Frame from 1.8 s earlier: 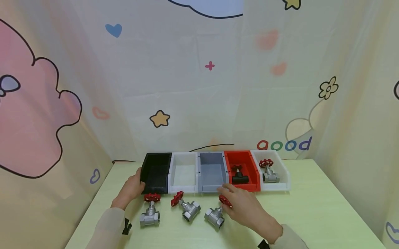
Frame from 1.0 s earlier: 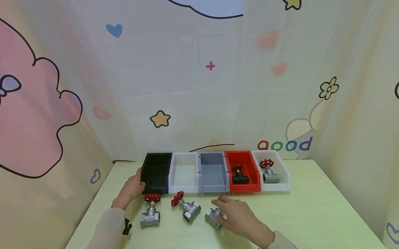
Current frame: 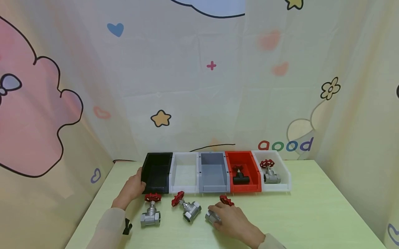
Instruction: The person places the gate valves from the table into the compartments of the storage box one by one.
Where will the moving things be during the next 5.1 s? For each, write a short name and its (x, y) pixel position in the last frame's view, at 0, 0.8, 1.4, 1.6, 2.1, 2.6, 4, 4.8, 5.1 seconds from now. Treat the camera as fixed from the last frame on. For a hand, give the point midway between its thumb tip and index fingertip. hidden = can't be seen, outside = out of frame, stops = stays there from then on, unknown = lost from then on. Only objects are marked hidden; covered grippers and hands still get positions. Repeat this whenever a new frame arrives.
silver gate valve with red handwheel: (219, 213) (219, 212) (220, 212) (220, 212) (221, 211) (220, 206) (217, 187) (216, 176) (215, 173)
right hand: (212, 211) (212, 211) (213, 211) (213, 212) (215, 210) (216, 207) (214, 190) (213, 180) (213, 176)

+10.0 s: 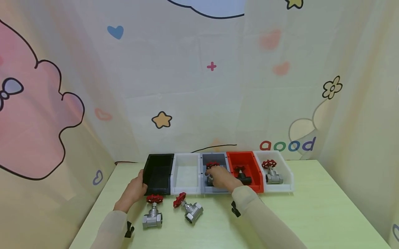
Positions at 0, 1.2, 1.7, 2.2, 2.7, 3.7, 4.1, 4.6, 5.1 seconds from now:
right hand: (210, 174) (215, 170) (223, 168) (234, 164) (245, 162) (267, 165) (273, 166) (280, 167) (283, 168)

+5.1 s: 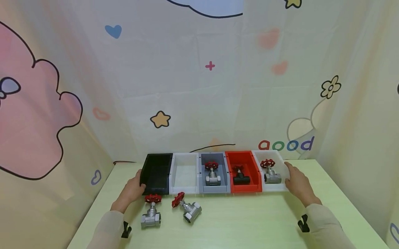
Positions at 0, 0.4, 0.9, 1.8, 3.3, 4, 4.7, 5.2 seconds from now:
left hand: (148, 173) (147, 171) (149, 165) (166, 171) (193, 191) (198, 199) (200, 204) (199, 205)

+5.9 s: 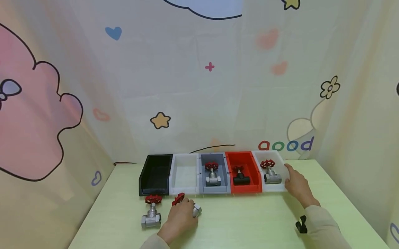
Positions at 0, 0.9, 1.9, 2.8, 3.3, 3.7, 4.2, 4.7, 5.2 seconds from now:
silver gate valve with red handwheel: (188, 208) (187, 210) (185, 208) (181, 194) (179, 185) (179, 180) (182, 176) (183, 173) (184, 172)
left hand: (197, 207) (196, 209) (193, 209) (188, 196) (186, 186) (187, 182) (189, 178) (191, 174) (191, 173)

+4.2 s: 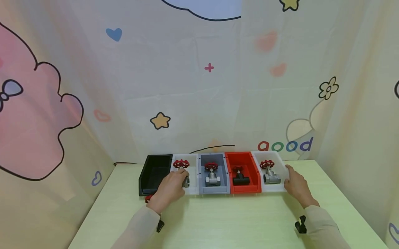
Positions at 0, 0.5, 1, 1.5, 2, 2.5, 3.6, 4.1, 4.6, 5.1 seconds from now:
left hand: (188, 178) (190, 174) (191, 173) (192, 173) (192, 175) (192, 175) (192, 175) (194, 170) stops

